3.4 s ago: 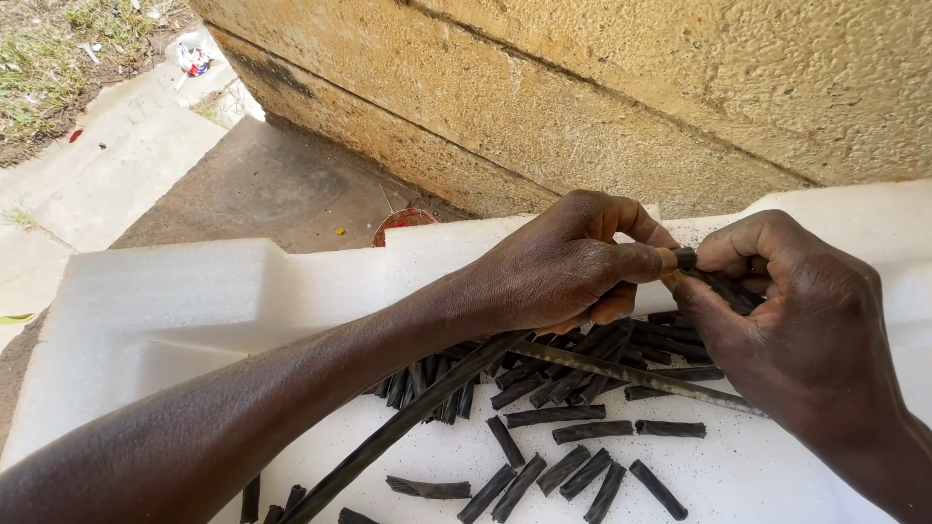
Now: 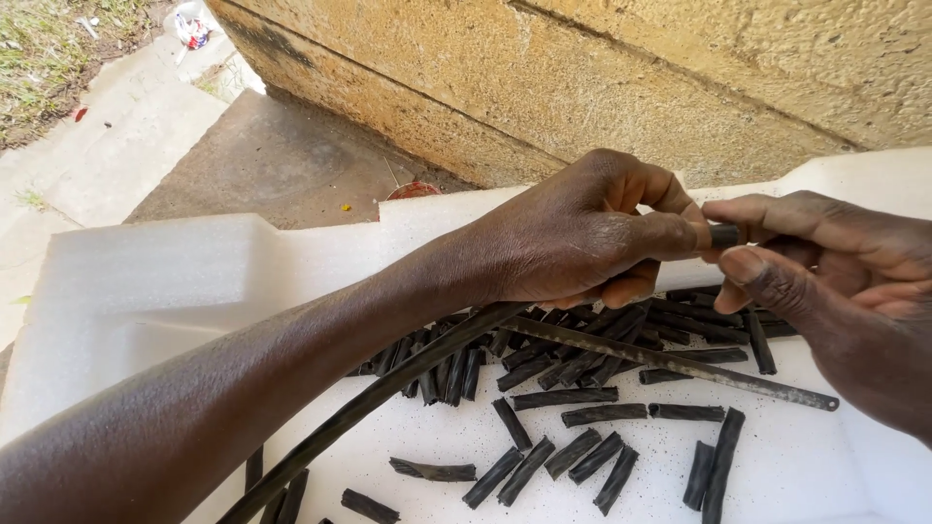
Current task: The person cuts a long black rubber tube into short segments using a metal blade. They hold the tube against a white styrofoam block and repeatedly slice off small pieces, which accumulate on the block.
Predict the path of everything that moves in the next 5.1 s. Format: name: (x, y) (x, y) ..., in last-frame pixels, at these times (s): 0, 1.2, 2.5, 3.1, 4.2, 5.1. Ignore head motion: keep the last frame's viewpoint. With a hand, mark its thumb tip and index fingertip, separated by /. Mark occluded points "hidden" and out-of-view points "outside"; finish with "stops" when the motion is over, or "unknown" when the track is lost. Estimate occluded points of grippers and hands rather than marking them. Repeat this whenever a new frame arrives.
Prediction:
long black rubber tube: (422, 364) (477, 319) (467, 310) (426, 332) (428, 322) (476, 326)
metal hacksaw blade: (670, 362) (670, 362) (670, 362) (670, 362) (696, 407) (733, 254)
left hand: (707, 227)/(692, 260) (716, 243)/(685, 296) (709, 215)/(683, 276) (696, 221)/(664, 246) (668, 223)/(673, 238) (660, 215)/(665, 227)
right hand: (736, 259)/(720, 193) (892, 172)/(839, 163) (873, 163)/(917, 155) (869, 174)/(884, 210) (734, 425)/(683, 395) (727, 253)/(715, 240)

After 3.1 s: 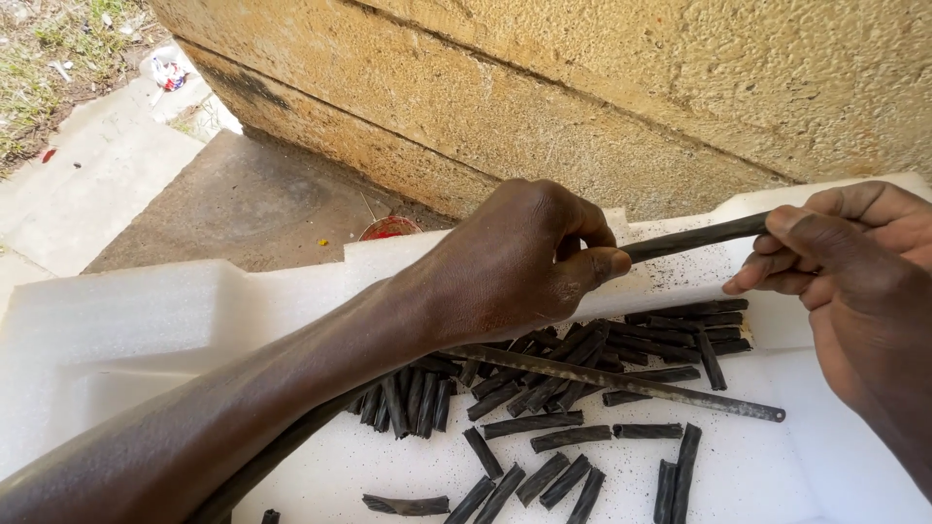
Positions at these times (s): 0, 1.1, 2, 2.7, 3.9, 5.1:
long black rubber tube: (393, 371) (396, 361) (443, 362) (450, 391) (446, 382) (429, 389)
metal hacksaw blade: (619, 381) (643, 431) (646, 294) (621, 295) (623, 289) (627, 282)
left hand: (629, 260)/(606, 282) (610, 261)/(617, 273) (604, 252)/(610, 263) (580, 266)/(604, 267) (596, 249)/(586, 281) (624, 275)/(599, 299)
right hand: (779, 212)/(794, 243) (693, 445)/(644, 419) (665, 285)/(655, 273) (660, 289)/(630, 213) (682, 316)/(637, 246) (674, 303)/(640, 239)

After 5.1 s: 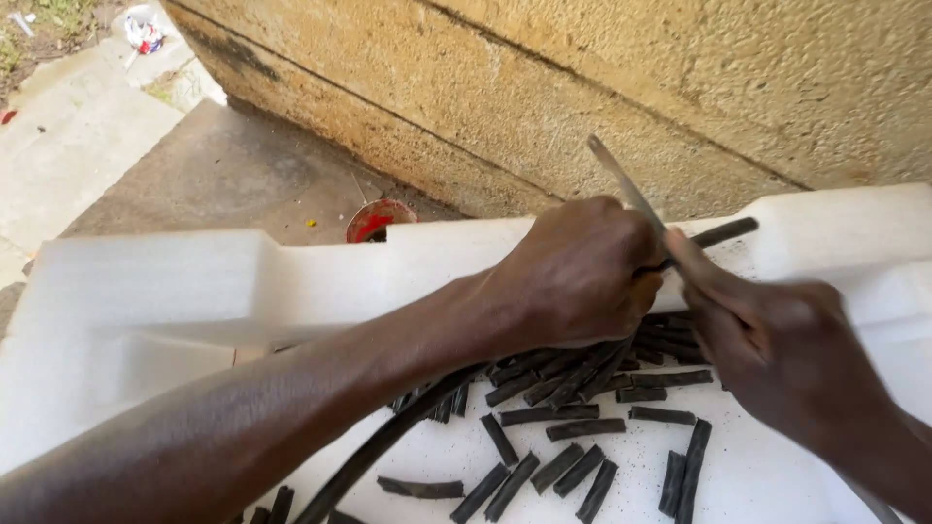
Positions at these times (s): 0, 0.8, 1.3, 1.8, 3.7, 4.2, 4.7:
long black rubber tube: (451, 381) (460, 351) (464, 353) (451, 375) (432, 384) (448, 367) (455, 370)
metal hacksaw blade: (692, 284) (705, 304) (689, 272) (697, 284) (693, 283) (745, 325) (736, 318)
left hand: (653, 272)/(628, 295) (630, 251)/(606, 282) (636, 251)/(610, 281) (640, 269)/(630, 293) (633, 263)/(628, 282) (642, 266)/(636, 281) (633, 272)/(638, 280)
right hand: (700, 301)/(670, 236) (727, 346)/(698, 279) (702, 301)/(662, 228) (737, 324)/(695, 258) (742, 314)/(703, 249) (789, 379)/(748, 302) (740, 368)/(701, 290)

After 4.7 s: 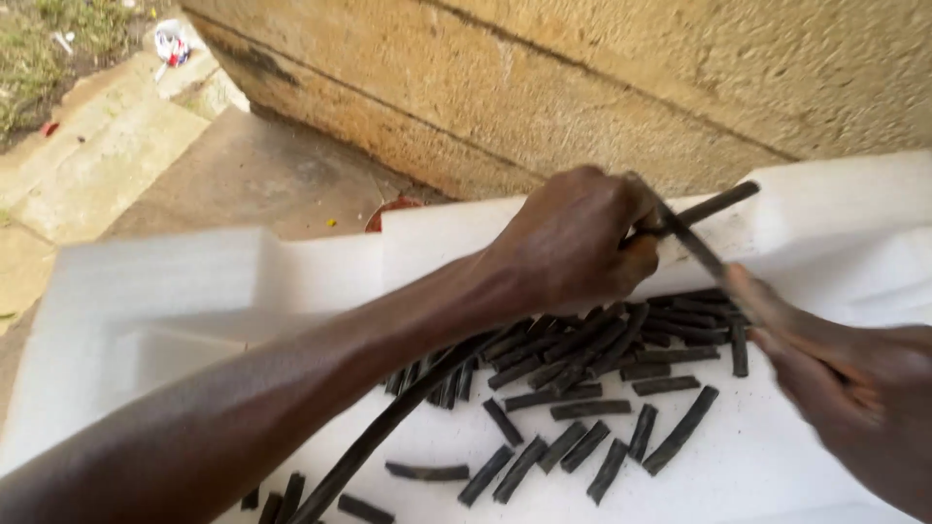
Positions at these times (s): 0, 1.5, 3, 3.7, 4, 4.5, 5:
long black rubber tube: (459, 354) (425, 377) (453, 344) (445, 358) (447, 363) (448, 351) (472, 332)
metal hacksaw blade: (740, 298) (699, 278) (687, 258) (683, 258) (726, 300) (732, 298) (706, 277)
left hand: (634, 254)/(640, 263) (623, 253)/(641, 273) (619, 222)/(621, 250) (624, 220)/(630, 234) (626, 236)/(617, 259) (623, 224)/(630, 236) (645, 237)/(649, 241)
right hand: (745, 349)/(704, 271) (718, 305)/(680, 237) (702, 278)/(659, 204) (701, 288)/(663, 208) (768, 341)/(726, 260) (764, 338)/(724, 277) (705, 294)/(684, 218)

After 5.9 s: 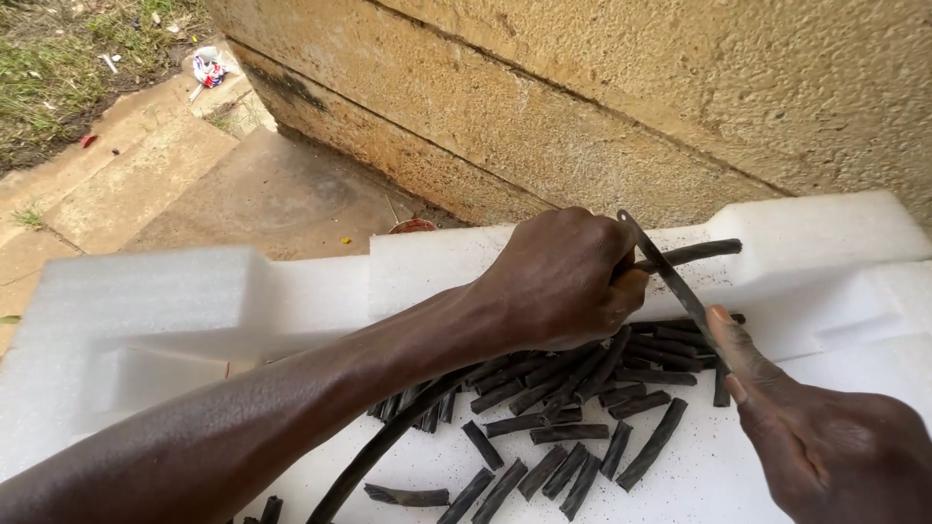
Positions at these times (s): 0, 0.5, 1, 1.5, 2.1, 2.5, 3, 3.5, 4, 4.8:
long black rubber tube: (454, 377) (464, 373) (442, 391) (459, 383) (482, 354) (490, 327) (495, 342) (505, 331) stops
metal hacksaw blade: (714, 342) (712, 346) (677, 310) (671, 301) (762, 356) (826, 399) (687, 302) (706, 341) (667, 301) (690, 326)
left hand: (633, 272)/(610, 291) (616, 266)/(623, 280) (627, 276)/(616, 286) (629, 266)/(624, 285) (639, 248)/(619, 274) (634, 227)/(638, 241) (627, 248)/(575, 264) (620, 241)/(595, 277) (629, 240)/(600, 291) (640, 248)/(614, 285)
right hand: (756, 388)/(725, 310) (733, 391)/(711, 310) (692, 347)/(664, 263) (686, 330)/(650, 255) (762, 374)/(753, 292) (850, 468)/(842, 378) (683, 312)/(657, 230) (717, 369)/(691, 287) (669, 302)/(646, 228) (698, 334)/(676, 261)

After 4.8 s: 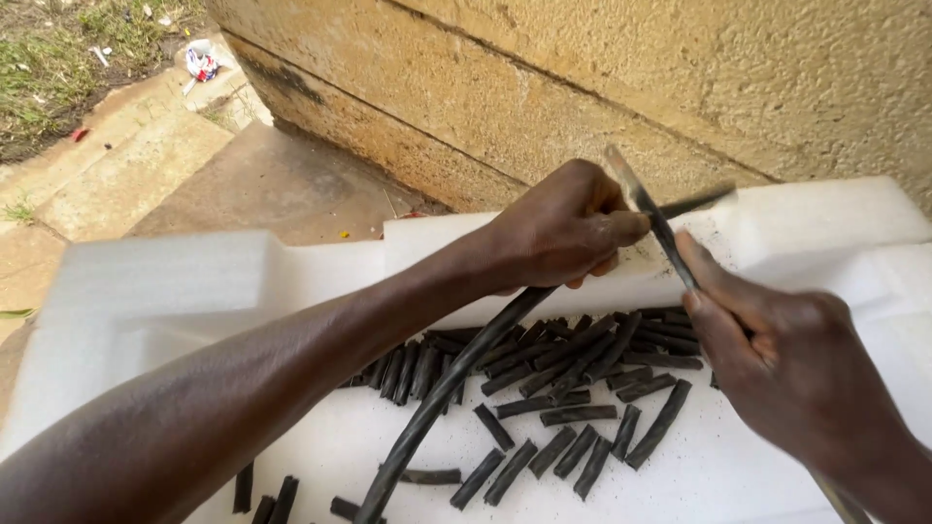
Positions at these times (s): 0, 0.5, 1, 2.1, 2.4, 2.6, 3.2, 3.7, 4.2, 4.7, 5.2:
long black rubber tube: (517, 309) (506, 288) (479, 289) (406, 313) (381, 289) (356, 315) (413, 133) (464, 127) (396, 206) (411, 260) (403, 306)
metal hacksaw blade: (696, 295) (809, 288) (676, 427) stops
left hand: (646, 224)/(621, 260) (638, 208)/(625, 243) (641, 204)/(633, 235) (575, 237)/(591, 278) (562, 219)/(608, 219) (580, 204)/(622, 229) (590, 265)/(614, 259) (586, 220)/(593, 274) (608, 262)/(597, 319) (570, 239)/(537, 278) (561, 272)/(552, 286)
right hand: (703, 306)/(681, 236) (782, 299)/(773, 252) (706, 301)/(694, 239) (698, 195)/(678, 185) (684, 215)/(663, 230) (660, 233)/(678, 275) (641, 290)/(663, 352) (632, 297)/(609, 258) (651, 244)/(637, 210) (652, 242)/(631, 207) (723, 232)/(713, 199)

